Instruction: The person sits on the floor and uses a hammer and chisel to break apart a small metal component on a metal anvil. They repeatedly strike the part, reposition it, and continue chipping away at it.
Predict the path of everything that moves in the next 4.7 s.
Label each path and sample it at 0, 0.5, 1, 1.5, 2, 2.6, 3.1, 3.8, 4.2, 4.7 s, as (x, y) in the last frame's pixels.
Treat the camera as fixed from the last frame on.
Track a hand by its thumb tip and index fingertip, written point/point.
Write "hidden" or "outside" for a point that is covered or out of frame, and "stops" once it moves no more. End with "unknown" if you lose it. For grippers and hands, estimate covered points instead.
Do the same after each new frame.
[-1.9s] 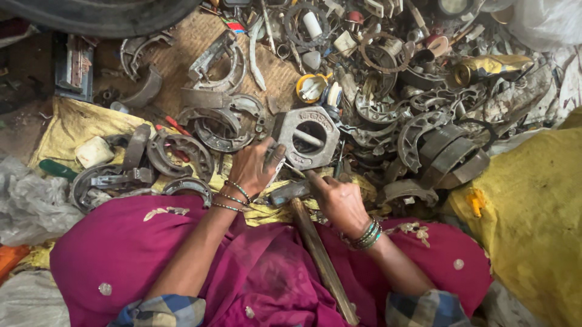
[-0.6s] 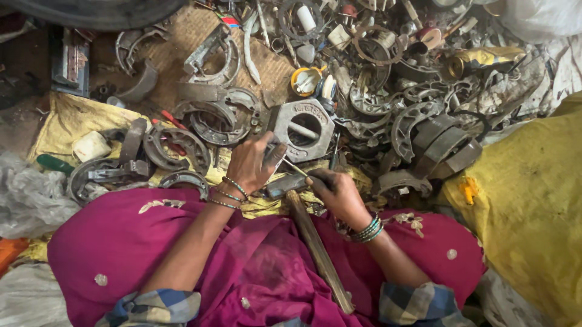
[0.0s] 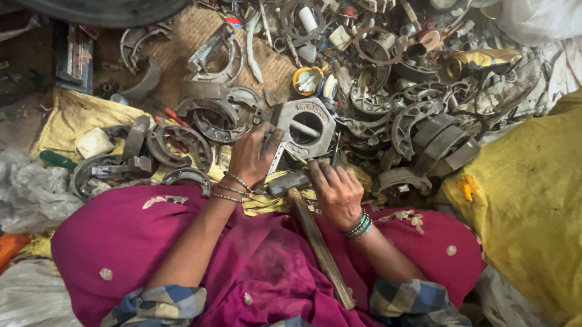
green-handled screwdriver: (311, 166) (311, 172) (306, 183) (306, 185) stops
left hand: (282, 131)/(271, 128) (263, 117)/(266, 140) (255, 118)/(256, 144) (254, 121)/(257, 143) (255, 128)/(264, 117) (257, 128)/(257, 113) (264, 132)/(268, 123) (269, 133)/(268, 134) (270, 130)/(268, 132) (276, 134)/(269, 131)
right hand: (313, 176)/(314, 160) (312, 179)/(309, 166) (310, 188)/(307, 175) (311, 187)/(305, 180) (314, 184)/(306, 186) (313, 185)/(305, 185) (312, 186)/(304, 184) (303, 194)/(302, 182) (304, 200)/(302, 182) (303, 192)/(305, 173)

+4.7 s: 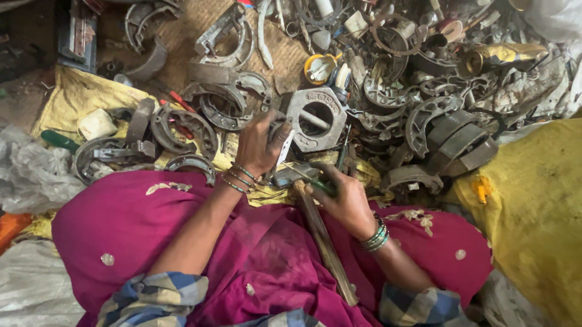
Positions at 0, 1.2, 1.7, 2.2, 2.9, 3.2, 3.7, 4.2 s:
green-handled screwdriver: (312, 181) (313, 186) (308, 189) (308, 189) (311, 175) (315, 170) (315, 173) (317, 167)
left hand: (288, 125)/(281, 121) (291, 125)/(281, 117) (293, 129)/(283, 119) (293, 129)/(284, 123) (275, 115)/(278, 120) (259, 113)/(258, 100) (255, 109)/(268, 102) (272, 116)/(288, 120)
right hand: (313, 187)/(315, 167) (312, 196)/(317, 173) (316, 189)/(305, 192) (306, 200)/(307, 176) (308, 189)/(310, 165) (311, 179)/(314, 160) (316, 186)/(313, 164) (319, 180)/(316, 158)

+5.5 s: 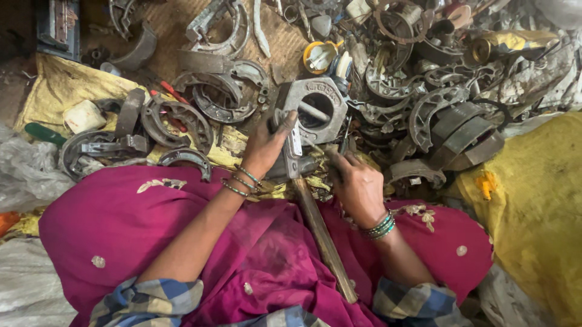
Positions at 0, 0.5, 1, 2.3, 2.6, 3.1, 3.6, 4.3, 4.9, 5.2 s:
finned grey metal component with white plate: (289, 144) (276, 126) (279, 127) (286, 133) (287, 132) (288, 133) (289, 131) (294, 135) (298, 137) (300, 136)
green-handled screwdriver: (327, 157) (340, 173) (332, 222) stops
wooden-handled hammer: (316, 222) (316, 222) (320, 223) (321, 190) (341, 189) (357, 196) (330, 196) (353, 196) (373, 223) (343, 209)
left hand: (293, 117)/(285, 123) (295, 124)/(269, 94) (287, 122)/(269, 95) (289, 128)/(279, 113) (290, 128)/(280, 114) (293, 130)/(281, 117) (296, 136)/(278, 108) (289, 139)/(294, 122) (279, 140)/(293, 120) (282, 143)/(292, 123)
right hand: (331, 172)/(329, 155) (345, 182)/(344, 177) (313, 217)/(323, 207) (316, 195)/(339, 167) (326, 198)/(359, 168) (334, 200)/(372, 171) (321, 197)/(337, 171) (337, 203)/(364, 173) (350, 221)/(398, 193) (335, 212)/(369, 184)

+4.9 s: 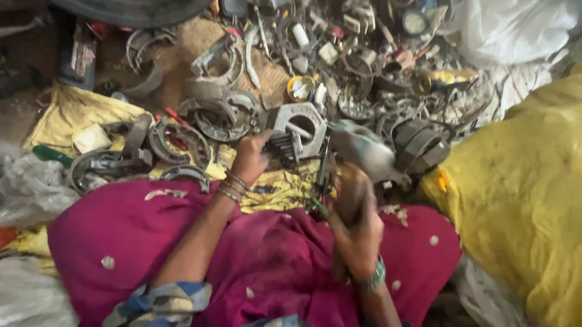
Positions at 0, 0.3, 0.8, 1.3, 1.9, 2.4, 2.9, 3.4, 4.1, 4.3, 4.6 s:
wooden-handled hammer: (351, 196) (327, 192) (361, 202) (371, 201) (321, 199) (322, 196) (321, 198) (318, 200) (327, 201) (336, 199) (328, 194)
left hand: (268, 149)/(280, 130) (271, 151)/(279, 133) (266, 150)/(277, 131) (262, 151)/(275, 132) (273, 150)/(281, 133) (265, 150)/(286, 140) (287, 159)/(280, 140) (278, 159)/(276, 153) (278, 153)/(270, 143) stops
right hand: (333, 208)/(368, 179) (319, 205)/(345, 177) (331, 203)/(358, 182) (338, 202)/(375, 180) (312, 208)/(329, 177) (312, 206)/(328, 176) (312, 209)/(329, 177) (309, 209)/(327, 178) (316, 209)/(339, 176) (320, 208)/(350, 175) (314, 200)/(343, 168)

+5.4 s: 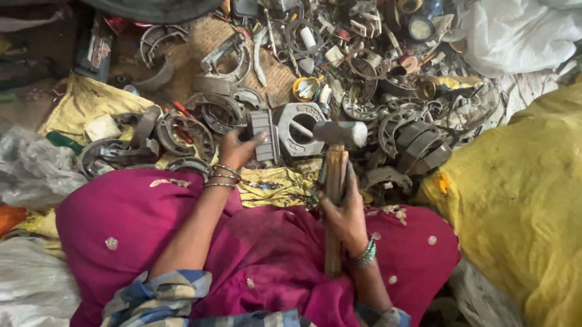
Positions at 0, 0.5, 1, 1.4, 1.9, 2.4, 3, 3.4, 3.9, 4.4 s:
finned grey metal component with white plate: (263, 136) (262, 127) (277, 142) (278, 144) (280, 145) (276, 145) (267, 141) (264, 142) (257, 134) (270, 142)
wooden-handled hammer: (335, 183) (276, 222) stops
thin dark rectangular gasket: hidden hidden hidden hidden hidden (295, 168) (292, 175) (290, 181) (285, 191) hidden
left hand: (263, 137)/(254, 131) (243, 118)/(257, 117) (274, 134)/(275, 126) (277, 135)/(279, 132) (287, 139)/(278, 135) (282, 136)/(278, 134) (268, 126)/(268, 125) (265, 122)/(267, 123) (254, 119)/(256, 118) (275, 129)/(272, 127)
right hand: (320, 197)/(344, 164) (274, 218)/(281, 211) (281, 165)/(294, 148) (288, 164)/(293, 153) (288, 166)/(290, 156) (295, 163)/(291, 161) (298, 168)/(294, 162) (298, 165)/(295, 158) (284, 186)/(287, 186) (286, 159)/(287, 147)

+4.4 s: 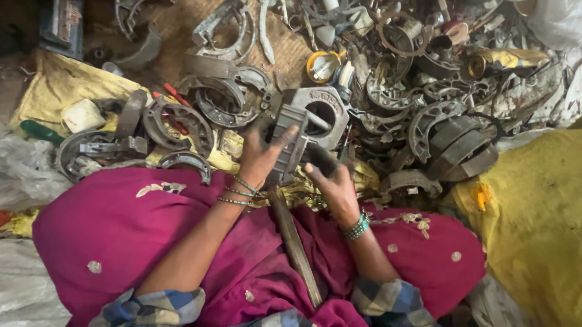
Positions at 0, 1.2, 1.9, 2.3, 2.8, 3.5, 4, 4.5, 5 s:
finned grey metal component with white plate: (288, 144) (303, 147) (302, 153) (298, 151) (295, 150) (285, 152) (276, 156) (285, 161) (286, 158)
green-handled screwdriver: (335, 202) (335, 202) (335, 202) (335, 202) (335, 202) (335, 202) (344, 193) (330, 198) (324, 190)
left hand: (294, 130)/(290, 124) (300, 141)/(301, 126) (294, 135)/(306, 134) (295, 133)/(301, 135) (294, 131)/(299, 135) (259, 122)/(288, 120) (251, 124)/(280, 127) (273, 127)/(287, 124) (276, 126)/(288, 126)
right hand: (307, 166)/(308, 148) (306, 171)/(319, 155) (303, 174)/(318, 160) (305, 171)/(314, 158) (303, 172)/(311, 156) (345, 178)/(358, 178) (334, 192)/(345, 186) (329, 205)/(334, 191) (324, 196)/(330, 184)

